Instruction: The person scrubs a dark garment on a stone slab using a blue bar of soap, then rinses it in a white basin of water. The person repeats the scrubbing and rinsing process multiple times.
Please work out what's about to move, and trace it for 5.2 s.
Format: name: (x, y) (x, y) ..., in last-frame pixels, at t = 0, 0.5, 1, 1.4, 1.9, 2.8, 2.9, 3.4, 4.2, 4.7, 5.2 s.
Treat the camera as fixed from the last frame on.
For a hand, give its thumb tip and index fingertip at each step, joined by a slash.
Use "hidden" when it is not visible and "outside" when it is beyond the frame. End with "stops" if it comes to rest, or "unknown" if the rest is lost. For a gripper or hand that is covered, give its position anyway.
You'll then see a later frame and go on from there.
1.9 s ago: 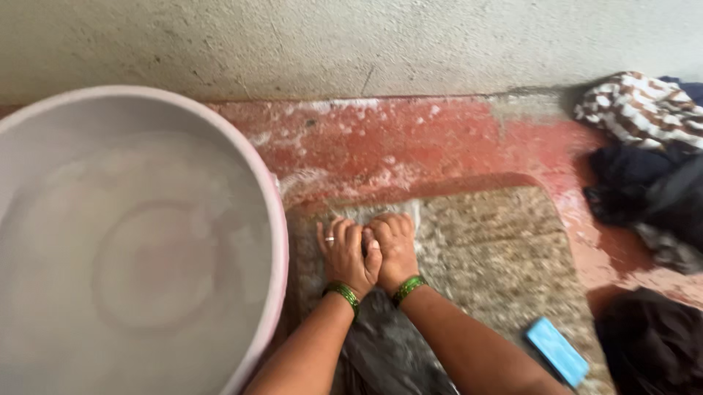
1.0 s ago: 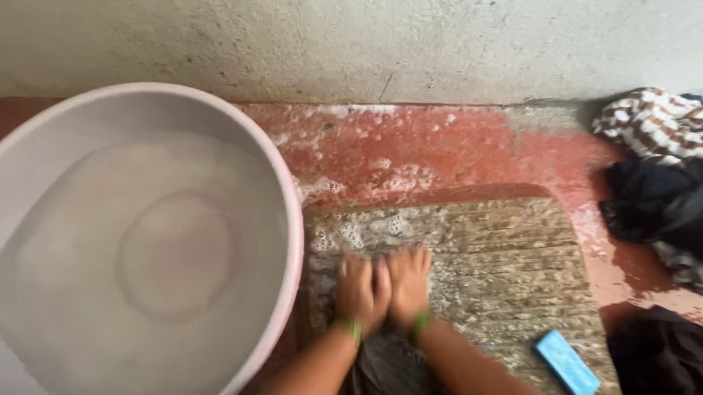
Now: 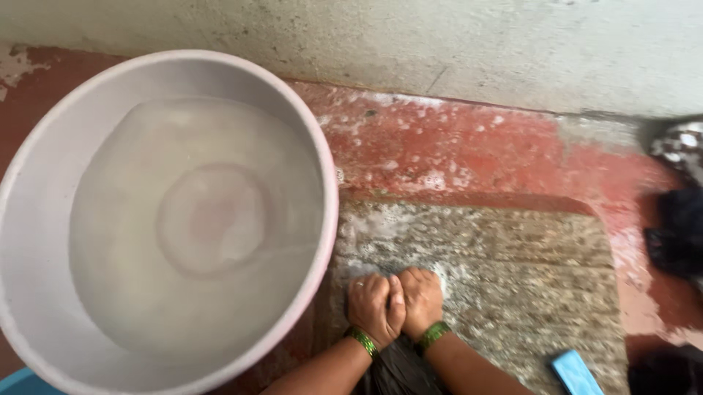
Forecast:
dark grey wet garment: (398, 360) (415, 362) outside outside outside outside outside outside outside outside hidden
left hand: (399, 290)/(389, 293) (400, 319)/(371, 326) (418, 394)/(391, 361) outside outside/(352, 360) outside outside outside/(390, 380) outside outside outside/(445, 382)
right hand: (390, 280)/(395, 285) (438, 290)/(452, 306) unknown

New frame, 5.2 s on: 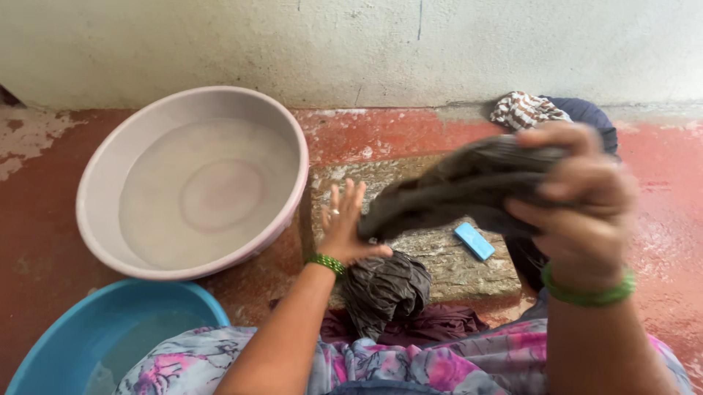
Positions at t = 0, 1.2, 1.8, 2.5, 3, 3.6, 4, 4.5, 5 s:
dark grey wet garment: (412, 219) (379, 203) (381, 195) (369, 221) (377, 63) (376, 192) (508, 2) (399, 175) (475, 16)
left hand: (385, 251)/(362, 183) (393, 239)/(388, 246) (434, 230)/(409, 200) (286, 204)/(283, 205) stops
right hand: (525, 210)/(555, 205) (492, 160)/(489, 155) (410, 181)/(406, 176) (394, 290)/(371, 266) (388, 75)/(444, 34) (438, 200)/(430, 182) (425, 82)/(475, 17) (452, 180)/(446, 154) (409, 111)/(418, 95)

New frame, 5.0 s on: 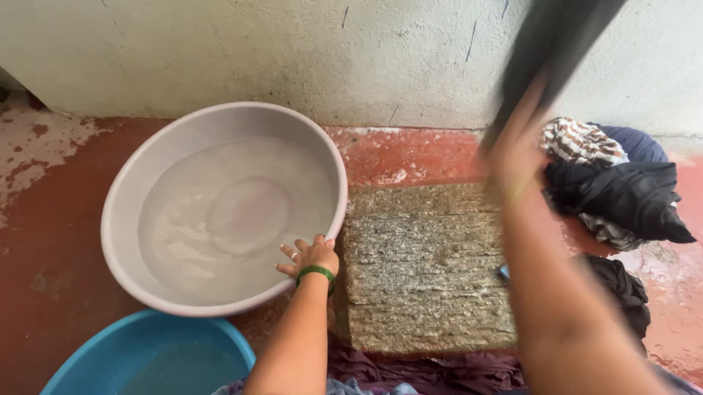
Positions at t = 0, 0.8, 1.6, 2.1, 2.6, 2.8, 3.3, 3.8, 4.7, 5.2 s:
dark grey wet garment: (549, 49) (632, 20) (572, 35) (409, 247) (552, 9) (500, 47) (383, 247) (383, 247) (388, 261) (386, 249)
left hand: (327, 241)/(322, 239) (330, 241)/(325, 239) (327, 241)/(324, 239) (327, 245)/(322, 241) (326, 244)/(321, 241) (328, 238)/(324, 240) (275, 236)/(282, 245) (244, 213)/(248, 227) (329, 199)/(343, 204) (293, 213)/(308, 220)
right hand: (465, 145)/(475, 129) (486, 55)/(483, 20) (573, 34)/outside (439, 338)/(435, 316) (538, 15)/outside (430, 191)/(452, 144) (426, 247)/(424, 239) (415, 203)/(401, 194) (393, 206)/(391, 199) (420, 224)/(414, 206)

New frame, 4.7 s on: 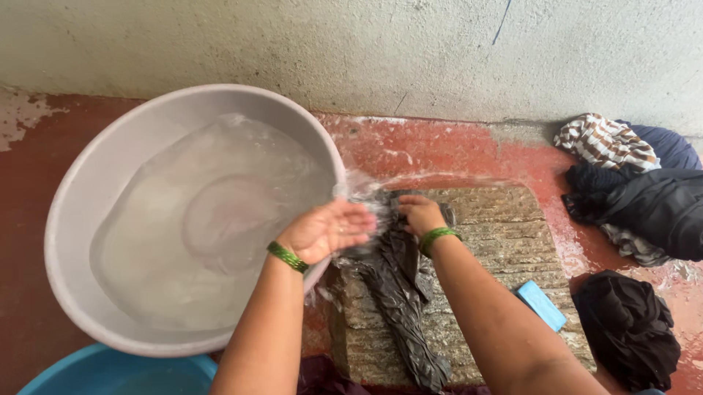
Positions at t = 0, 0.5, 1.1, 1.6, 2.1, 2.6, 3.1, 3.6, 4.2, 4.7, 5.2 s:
dark grey wet garment: (393, 274) (392, 261) (391, 262) (397, 265) (405, 274) (405, 263) (409, 274) (403, 296) (402, 283) (402, 281) (401, 287)
left hand: (330, 209)/(346, 214) (287, 220)/(304, 229) (260, 233)/(258, 245) (369, 228)/(335, 226) (393, 244)/(386, 238) (397, 216)/(391, 215) (413, 224)/(402, 221) (417, 254)/(399, 241) (422, 275)/(408, 263) (418, 265)/(404, 251) (416, 262)/(403, 252)
right hand: (401, 211)/(398, 203) (431, 234)/(425, 213) (395, 239)/(402, 216) (389, 250)/(399, 225) (404, 222)/(410, 217) (405, 212)/(419, 205) (418, 229)/(425, 218) (410, 243)/(409, 235) (407, 265)/(408, 251) (404, 263)/(406, 254) (405, 267)/(405, 257)

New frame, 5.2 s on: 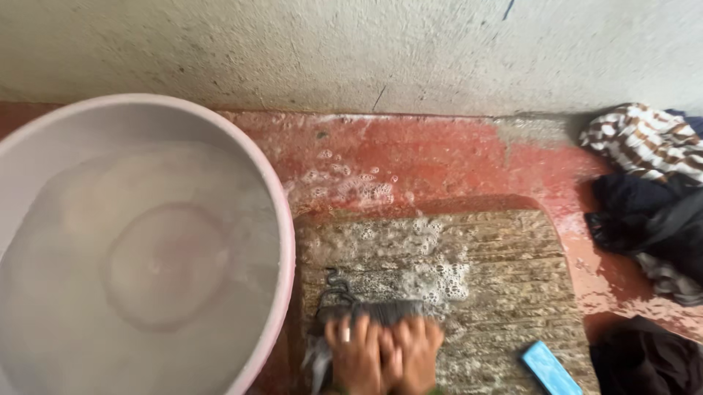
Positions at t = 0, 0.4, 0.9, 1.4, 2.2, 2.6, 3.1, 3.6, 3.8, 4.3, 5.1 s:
dark grey wet garment: (373, 335) (382, 349) (382, 352) (382, 362) (378, 338) (376, 355) (373, 352) (372, 366) (371, 342) (373, 346) (365, 373)
left hand: (390, 314)/(376, 293) (393, 286)/(377, 274) (381, 290)/(372, 277) (387, 290)/(375, 279) (380, 263)/(370, 252) (383, 301)/(369, 288) (380, 290)/(367, 279) (382, 305)/(368, 289) (375, 270)/(360, 259) (375, 259)/(359, 252) (356, 285)/(338, 283)
right hand: (376, 319)/(378, 303) (377, 283)/(383, 270) (374, 286)/(379, 272) (379, 287)/(381, 273) (383, 259)/(385, 254) (379, 295)/(380, 280) (375, 284)/(381, 274) (375, 296)/(383, 282) (371, 262)/(380, 255) (374, 255)/(378, 246) (369, 330)/(368, 307)

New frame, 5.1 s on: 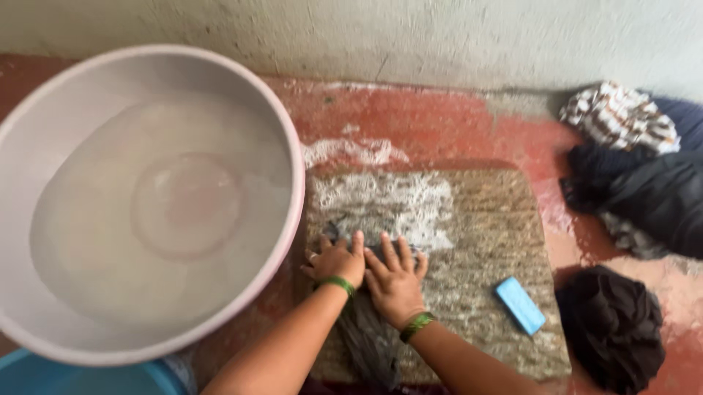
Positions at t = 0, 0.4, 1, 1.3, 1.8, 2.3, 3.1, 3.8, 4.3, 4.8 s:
dark grey wet garment: (365, 307) (376, 323) (369, 322) (380, 302) (427, 338) (430, 283) (422, 296) (400, 289) (638, 30) (392, 274)
left hand: (359, 234)/(342, 237) (379, 291)/(371, 288) (375, 274)/(369, 267) (343, 254)/(326, 246) (392, 333)/(342, 267) (424, 303)/(400, 297) (407, 334)/(409, 310) (293, 272)/(291, 260) (297, 262)/(293, 248) (292, 263)/(292, 250)
right hand: (370, 266)/(370, 250) (389, 276)/(391, 267) (382, 265)/(390, 262) (354, 354)/(384, 302) (491, 323)/(476, 281) (460, 319)/(445, 293) (426, 351)/(398, 319) (422, 392)/(415, 336) (573, 155)/(701, 33) (447, 323)/(443, 289)

